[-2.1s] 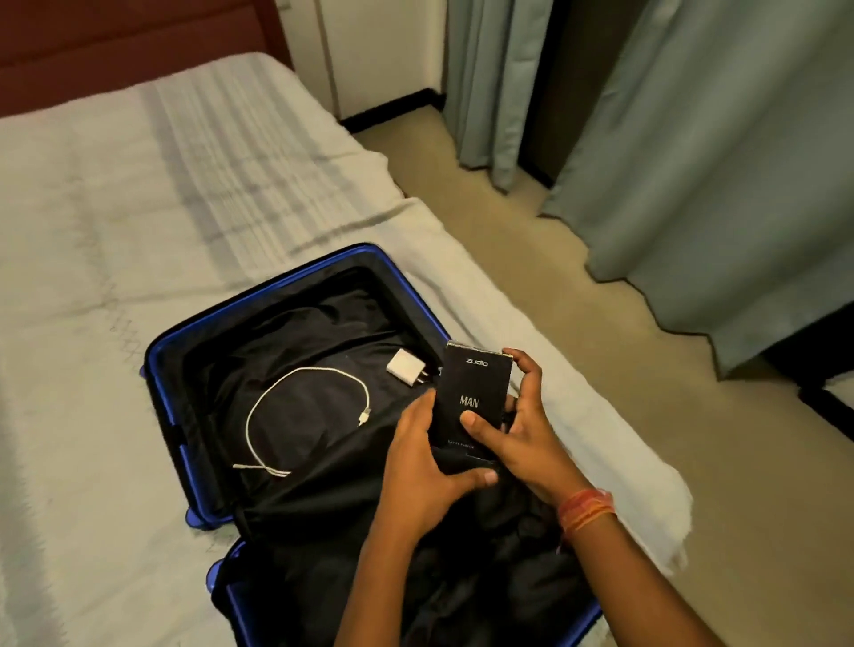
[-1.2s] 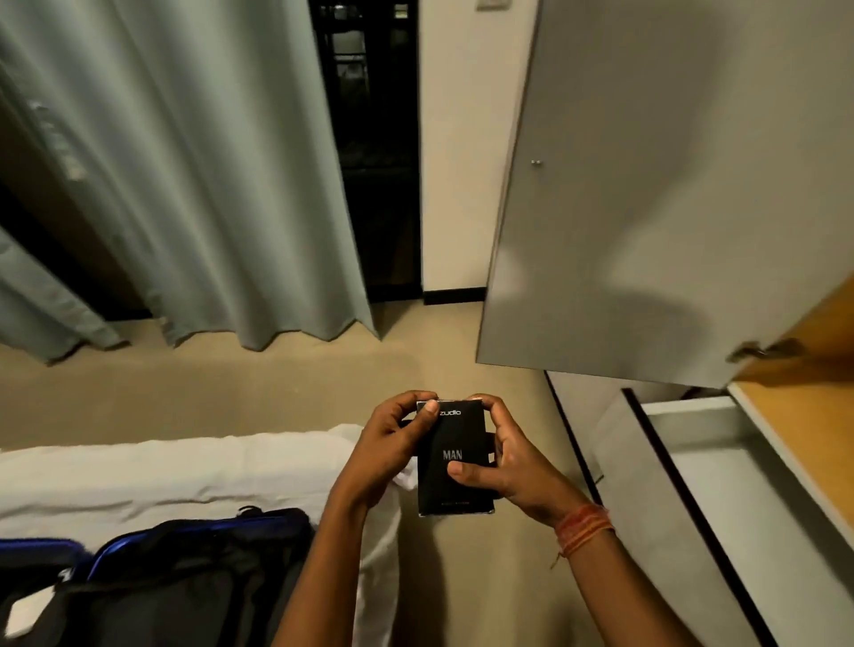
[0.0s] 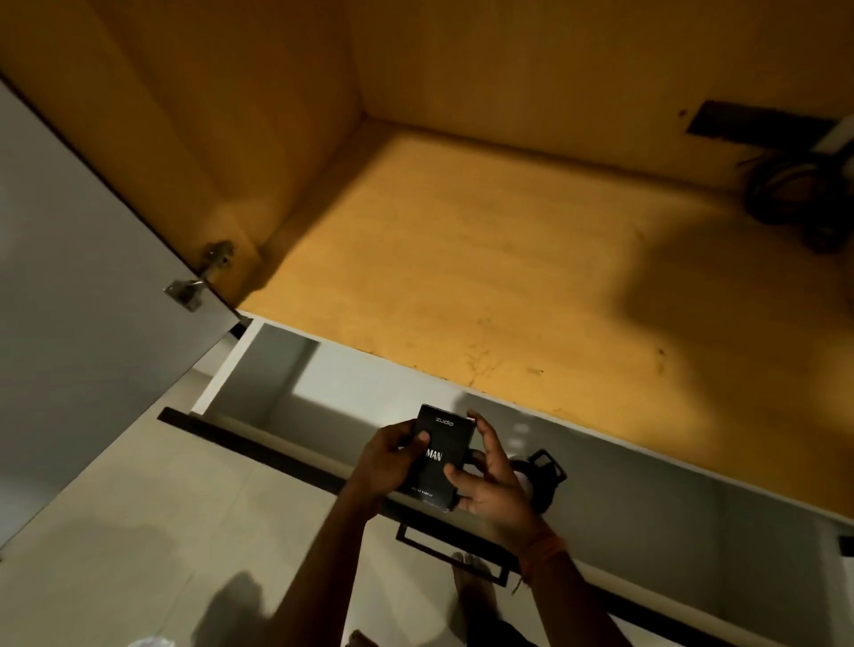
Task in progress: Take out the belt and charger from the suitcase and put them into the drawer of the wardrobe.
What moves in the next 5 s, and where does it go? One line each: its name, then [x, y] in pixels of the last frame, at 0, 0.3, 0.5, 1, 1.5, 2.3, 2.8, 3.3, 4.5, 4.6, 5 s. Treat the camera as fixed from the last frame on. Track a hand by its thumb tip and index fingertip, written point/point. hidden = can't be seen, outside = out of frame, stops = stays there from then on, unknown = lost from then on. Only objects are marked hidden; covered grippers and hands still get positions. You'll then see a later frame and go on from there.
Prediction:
small black MAN box: [436, 456] [465, 448] [460, 452] [466, 452] [446, 444] hidden hidden hidden hidden hidden hidden
left hand: [426, 431]/[435, 431] [450, 427]/[452, 425] [449, 432]/[443, 429] [449, 441]/[445, 434] [308, 491]/[319, 492] outside outside unknown
right hand: [445, 468]/[465, 413] [481, 446]/[493, 420] [479, 472]/[489, 434] [480, 497]/[479, 471] [408, 490]/[383, 482] outside unknown

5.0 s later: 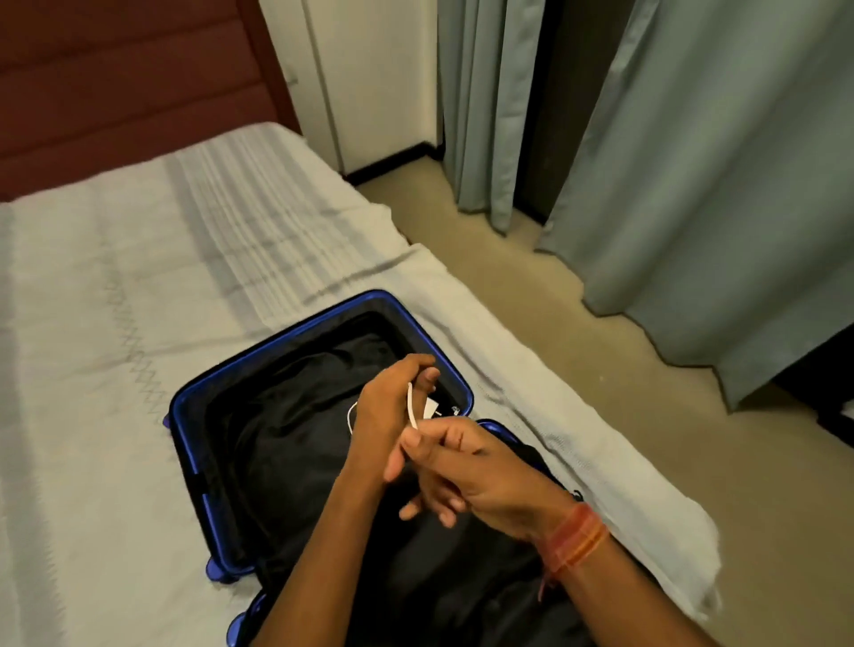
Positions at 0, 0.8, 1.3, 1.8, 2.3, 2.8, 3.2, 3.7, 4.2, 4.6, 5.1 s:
white charging cable: [410, 404] outside outside outside outside outside outside outside outside outside outside
left hand: [425, 378]/[439, 377] outside outside outside outside outside outside outside outside outside outside
right hand: [403, 418]/[385, 464] outside unknown

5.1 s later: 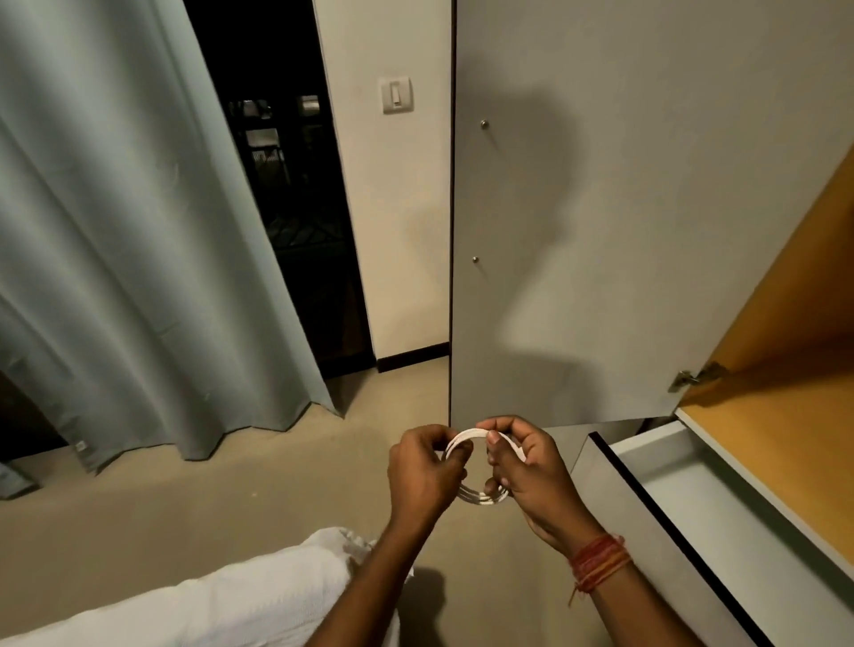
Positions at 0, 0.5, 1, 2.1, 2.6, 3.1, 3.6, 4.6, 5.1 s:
white charging cable: [482, 466] [496, 497] [671, 512] [755, 541] [803, 611] [773, 638] [772, 625] hidden hidden
left hand: [460, 443]/[465, 447] [486, 466]/[482, 456] [630, 476]/[652, 501] [725, 536]/[726, 540] [776, 587]/[768, 581] [751, 616]/[742, 608] [737, 591]/[735, 584] [319, 570]/[328, 566] outside
right hand: [488, 432]/[475, 432] [516, 461]/[503, 454] [670, 484]/[654, 475] [751, 525]/[743, 514] [804, 637]/[810, 617] outside outside [424, 511]/[412, 496] outside

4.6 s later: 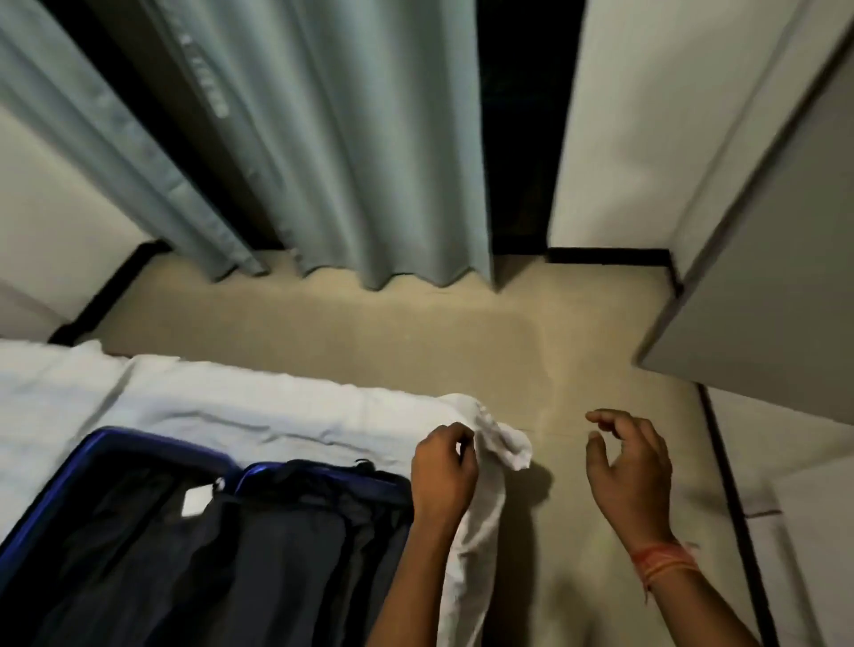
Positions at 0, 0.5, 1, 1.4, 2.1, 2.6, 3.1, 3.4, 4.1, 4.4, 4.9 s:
white charger plug: [198, 500] [198, 500] [198, 500] [193, 499] [145, 497] [207, 459] [541, 381] outside outside outside outside
left hand: [464, 441]/[473, 442] [236, 499]/[246, 490] [161, 525]/[171, 521] [183, 531]/[197, 549] [135, 520]/[168, 514] [181, 448]/[205, 442] [561, 375]/[546, 341] outside outside outside outside
right hand: [595, 442]/[587, 420] [297, 459]/[282, 451] [203, 491]/[192, 491] [199, 504]/[183, 505] [144, 520]/[127, 475] [173, 508]/[174, 437] [526, 406]/[567, 344] outside outside outside outside

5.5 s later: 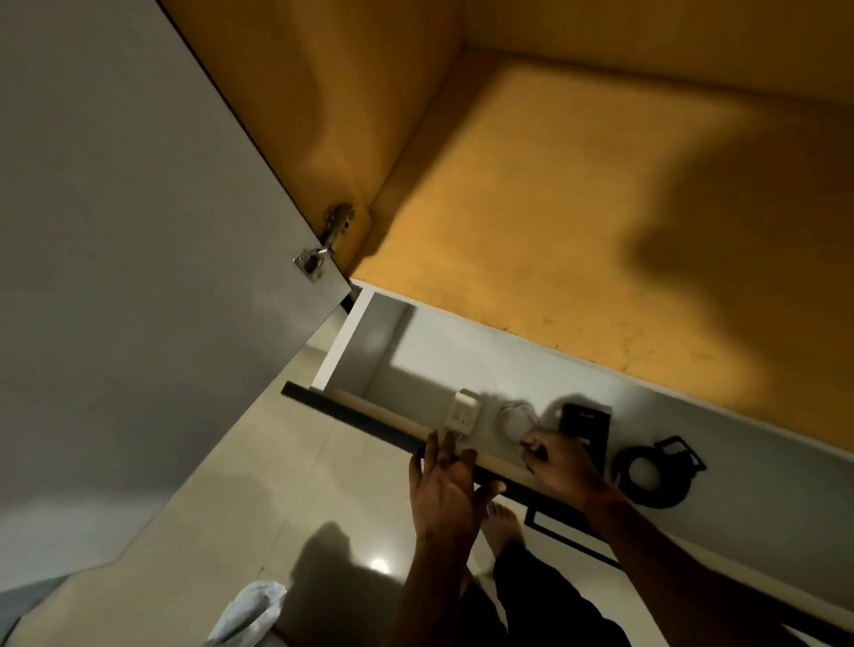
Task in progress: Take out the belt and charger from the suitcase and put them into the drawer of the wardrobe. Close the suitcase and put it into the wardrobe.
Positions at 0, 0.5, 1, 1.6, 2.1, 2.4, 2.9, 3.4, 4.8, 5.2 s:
white drawer with black trim: [580, 447] [655, 494] [654, 495] [652, 439] [637, 415] [643, 414] [642, 413] [642, 413] hidden hidden
left hand: [507, 501]/[482, 483] [531, 592]/[530, 505] [562, 530]/[618, 430] [609, 450]/[636, 337] [588, 442]/[609, 368] [594, 430]/[611, 368] [590, 416]/[613, 366] [647, 407]/[632, 366] outside outside
right hand: [520, 451]/[523, 456] [605, 543]/[643, 463] [671, 604]/[719, 472] [691, 423]/[705, 366] [668, 450]/[682, 368] [667, 453]/[683, 374] [662, 459]/[674, 378] [705, 409]/[683, 366] outside outside

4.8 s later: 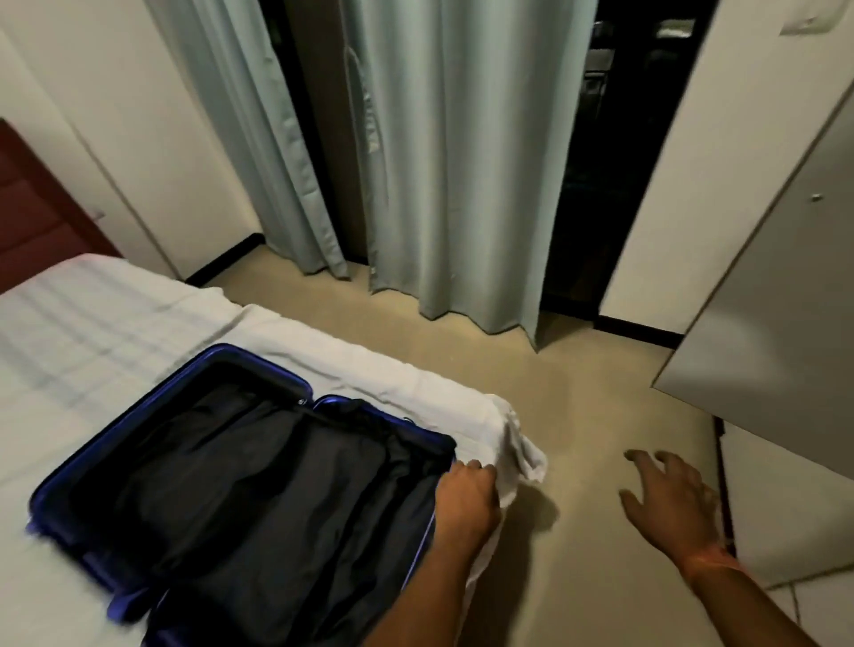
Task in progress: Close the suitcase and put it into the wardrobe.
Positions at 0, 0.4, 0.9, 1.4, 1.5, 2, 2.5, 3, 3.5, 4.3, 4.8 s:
black fabric suitcase divider flap: [280, 534] [280, 534] [280, 534] [280, 534] [291, 520] [196, 486] [239, 480] stops
black suitcase strap with buckle: hidden [160, 616] [160, 616] [160, 616] [160, 616] [160, 616] outside outside [255, 544] [312, 529] [312, 529]
black suitcase strap with buckle: [407, 420] [407, 420] [407, 420] [407, 420] [407, 420] hidden hidden hidden hidden [414, 415] [394, 397]
left hand: [490, 527]/[483, 511] [395, 495]/[385, 487] [354, 470]/[350, 472] [338, 498]/[334, 500] [334, 501]/[332, 503] [304, 522]/[315, 537] outside outside [277, 545]/[290, 547] [323, 541]/[329, 554] [323, 537]/[332, 544]
right hand: [616, 494]/[622, 457] [451, 440]/[439, 396] [388, 429]/[376, 406] [361, 467]/[369, 438] [352, 471]/[364, 456] [198, 378]/[200, 372] [281, 524]/[296, 523] [280, 622]/[280, 621] [360, 499]/[360, 501] [404, 418]/[410, 421] [393, 402]/[402, 401]

